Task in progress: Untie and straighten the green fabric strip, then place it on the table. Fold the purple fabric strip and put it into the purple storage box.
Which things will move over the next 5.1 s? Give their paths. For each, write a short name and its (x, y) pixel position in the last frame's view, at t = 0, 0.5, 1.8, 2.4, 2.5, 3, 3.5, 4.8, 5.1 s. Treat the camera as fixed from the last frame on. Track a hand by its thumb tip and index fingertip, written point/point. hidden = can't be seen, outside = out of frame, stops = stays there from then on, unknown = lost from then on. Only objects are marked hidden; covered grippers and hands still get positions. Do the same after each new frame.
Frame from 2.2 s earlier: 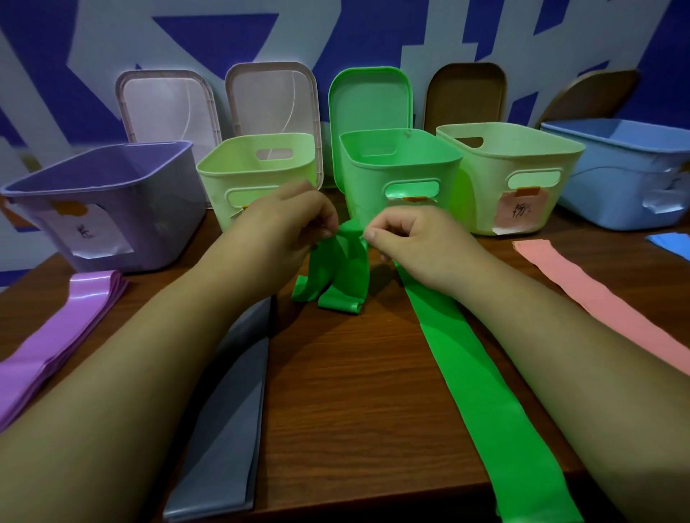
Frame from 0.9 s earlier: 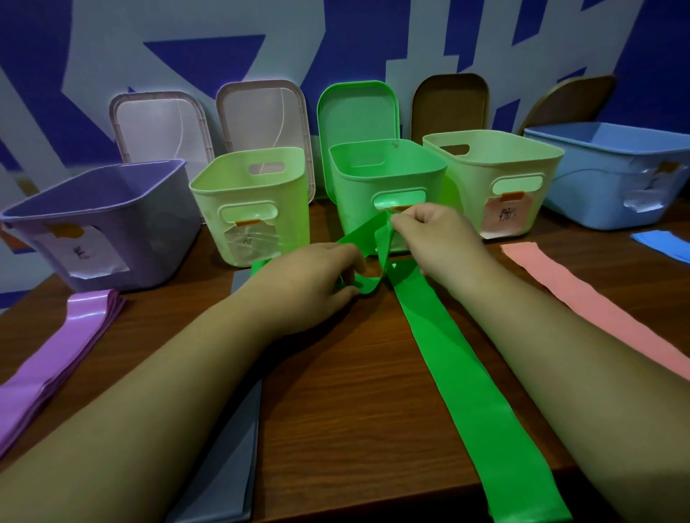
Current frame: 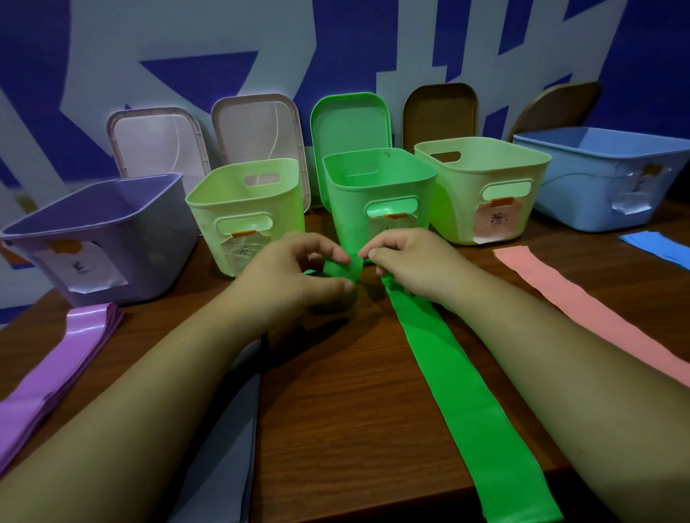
green fabric strip: (341, 276) (339, 266) outside hidden (559, 142) (549, 406) (527, 421) (530, 509) (530, 509)
purple fabric strip: (54, 375) (54, 375) (54, 375) (54, 375) (54, 375) (54, 375) (54, 375) (54, 375) (40, 401)
left hand: (349, 285)/(346, 264) (332, 264)/(327, 255) outside outside/(329, 13) (352, 34)/(342, 60) (405, 212)/(390, 219) (409, 259)/(394, 262) (362, 262)/(354, 271) (247, 243)/(237, 261)
right hand: (373, 248)/(358, 254) (376, 248)/(361, 256) (352, 264)/(346, 258) (414, 307)/(405, 301) (432, 334)/(423, 324) (491, 474)/(481, 391) (493, 479)/(489, 385) (453, 393)/(469, 386) (281, 340)/(302, 351)

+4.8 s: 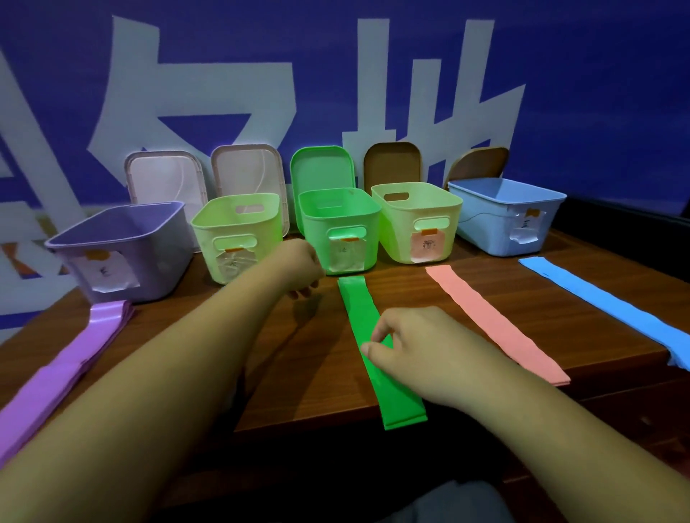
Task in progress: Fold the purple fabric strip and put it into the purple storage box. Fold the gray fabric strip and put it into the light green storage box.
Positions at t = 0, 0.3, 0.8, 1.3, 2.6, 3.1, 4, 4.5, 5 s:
purple fabric strip: (63, 369) (33, 383) outside (5, 395) (7, 373) (2, 379) outside outside (6, 366)
left hand: (320, 272)/(314, 279) (236, 254)/(228, 267) (93, 311)/(91, 310) (102, 317)/(96, 310) (72, 323)/(80, 312) (74, 331)/(92, 312) (40, 368)/(53, 334) outside/(16, 358) (38, 345)/(58, 320)
right hand: (360, 342)/(375, 343) (256, 313)/(270, 323) (131, 302)/(140, 315) (113, 315)/(128, 317) (79, 323)/(69, 317) (90, 326)/(67, 340) (48, 361)/(43, 331) (37, 398)/outside (145, 306)/(129, 320)

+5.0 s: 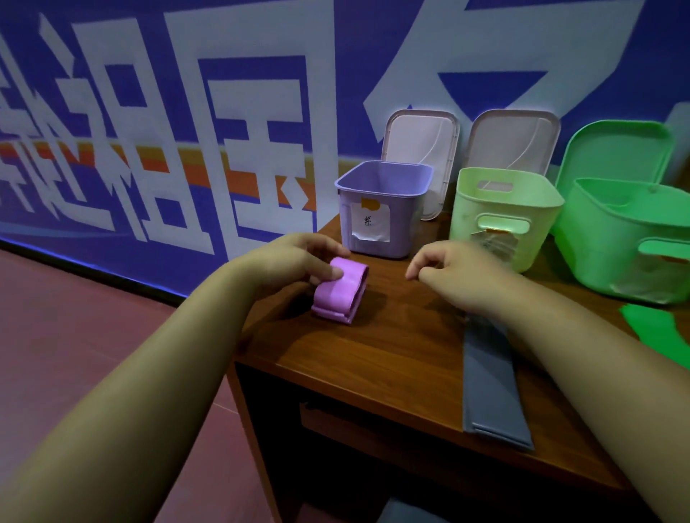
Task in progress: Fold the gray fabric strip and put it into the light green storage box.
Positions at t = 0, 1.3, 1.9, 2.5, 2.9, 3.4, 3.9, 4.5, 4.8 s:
purple fabric strip: (340, 290) (352, 263) stops
gray fabric strip: (491, 372) (481, 357) (487, 350) (492, 333) (494, 336) (493, 333) (495, 332) (499, 303) (498, 312)
left hand: (336, 274)/(349, 256) (476, 279)/(474, 265) (482, 305)/(486, 284) (474, 280)/(481, 276) (466, 269)/(482, 274) (483, 292)/(489, 275) (494, 309)/(504, 280) (485, 295)/(490, 272) (465, 300)/(488, 279)
right hand: (423, 269)/(408, 278) (490, 278)/(499, 269) (505, 268)/(517, 263) (512, 292)/(513, 274) (510, 309)/(510, 292) (504, 275)/(507, 270) (494, 299)/(501, 280) (511, 262)/(506, 261) (505, 295)/(505, 277)

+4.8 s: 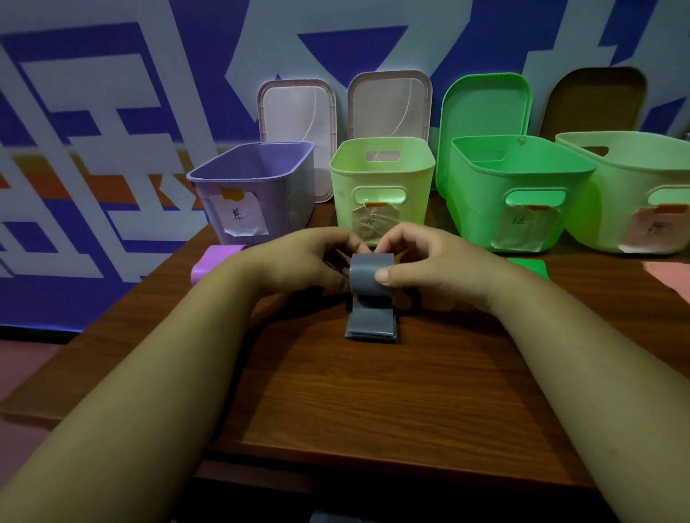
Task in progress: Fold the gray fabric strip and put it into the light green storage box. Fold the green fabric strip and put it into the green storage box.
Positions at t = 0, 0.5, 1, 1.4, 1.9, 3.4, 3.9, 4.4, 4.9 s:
green fabric strip: (532, 266) (532, 266) (532, 266) (532, 266) (532, 266) (599, 379) (598, 361) (579, 328) (589, 346)
gray fabric strip: (372, 295) (370, 302) (371, 282) (375, 269) stops
left hand: (346, 287)/(367, 258) (357, 279)/(363, 263) (358, 269)/(359, 246) (365, 246)/(361, 243) (350, 223)/(352, 226) (524, 265)/(517, 249) (542, 268)/(527, 250) (516, 267)/(505, 247) (490, 272)/(501, 251)
right hand: (376, 276)/(376, 255) (378, 256)/(383, 263) (378, 250)/(384, 261) (393, 237)/(389, 247) (422, 259)/(404, 259) (537, 264)/(538, 260) (552, 231)/(553, 228) (554, 236)/(556, 232) (557, 292)/(553, 284)

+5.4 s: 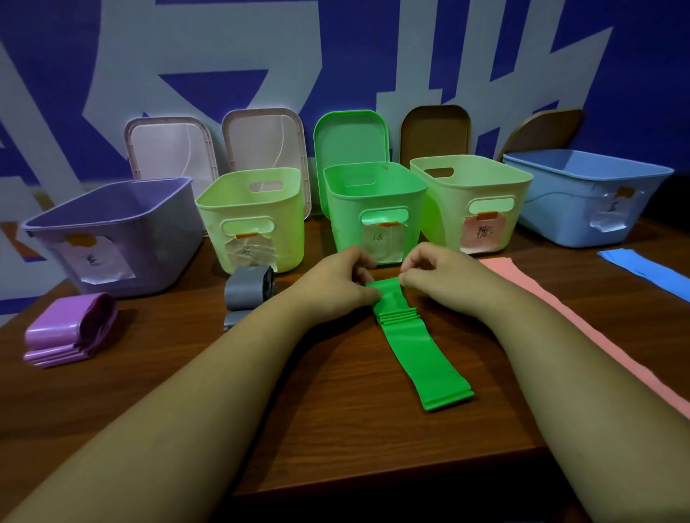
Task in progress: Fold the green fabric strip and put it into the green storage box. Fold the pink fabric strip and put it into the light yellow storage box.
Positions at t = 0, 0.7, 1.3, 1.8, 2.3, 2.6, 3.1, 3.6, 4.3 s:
green fabric strip: (414, 343) (397, 299) (399, 302) (402, 311) (400, 306) (393, 289) stops
pink fabric strip: (582, 327) (582, 327) (582, 327) (582, 327) (582, 327) (582, 327) (637, 337) (625, 340) (645, 342)
left hand: (380, 293)/(376, 266) (396, 289)/(380, 259) (384, 283)/(381, 264) (369, 285)/(386, 275) (385, 280)/(381, 267) (378, 273)/(377, 257) (496, 282)/(486, 277) (505, 264)/(484, 263) (552, 280)/(526, 251)
right hand: (400, 272)/(399, 274) (398, 244)/(393, 242) (406, 274)/(399, 273) (422, 294)/(407, 306) (427, 279)/(413, 295) (425, 275)/(406, 286) (531, 250)/(517, 261) (561, 266)/(550, 273) (550, 256)/(545, 251)

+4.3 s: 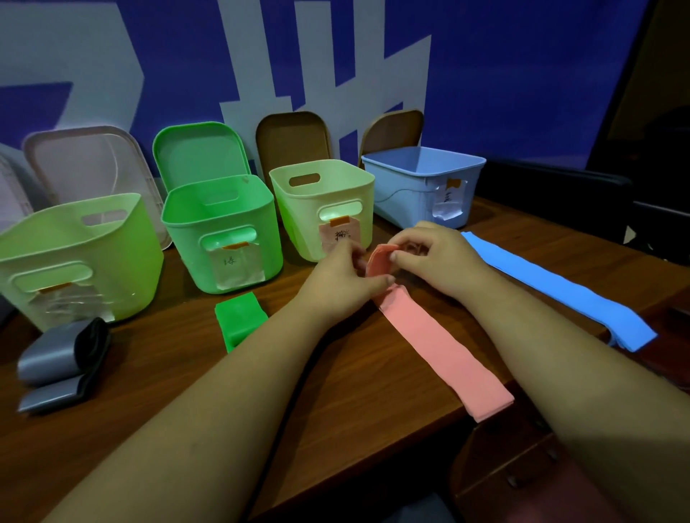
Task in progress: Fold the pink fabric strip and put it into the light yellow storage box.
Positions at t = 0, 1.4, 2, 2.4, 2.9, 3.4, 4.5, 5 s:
pink fabric strip: (429, 336) (411, 321) (407, 315) (389, 292) (392, 298) (400, 303) (382, 289) (384, 293)
left hand: (393, 277)/(372, 251) (346, 270)/(360, 265) (392, 282)/(367, 255) (380, 280)/(365, 245) (357, 290)/(372, 268) (384, 277)/(379, 278) (358, 262)/(359, 256) (359, 270)/(363, 260)
right hand: (391, 254)/(385, 249) (393, 251)/(392, 280) (383, 272)/(380, 265) (380, 254)/(381, 245) (409, 286)/(400, 280) (424, 274)/(410, 290) (391, 271)/(395, 285) (394, 281)/(395, 291)

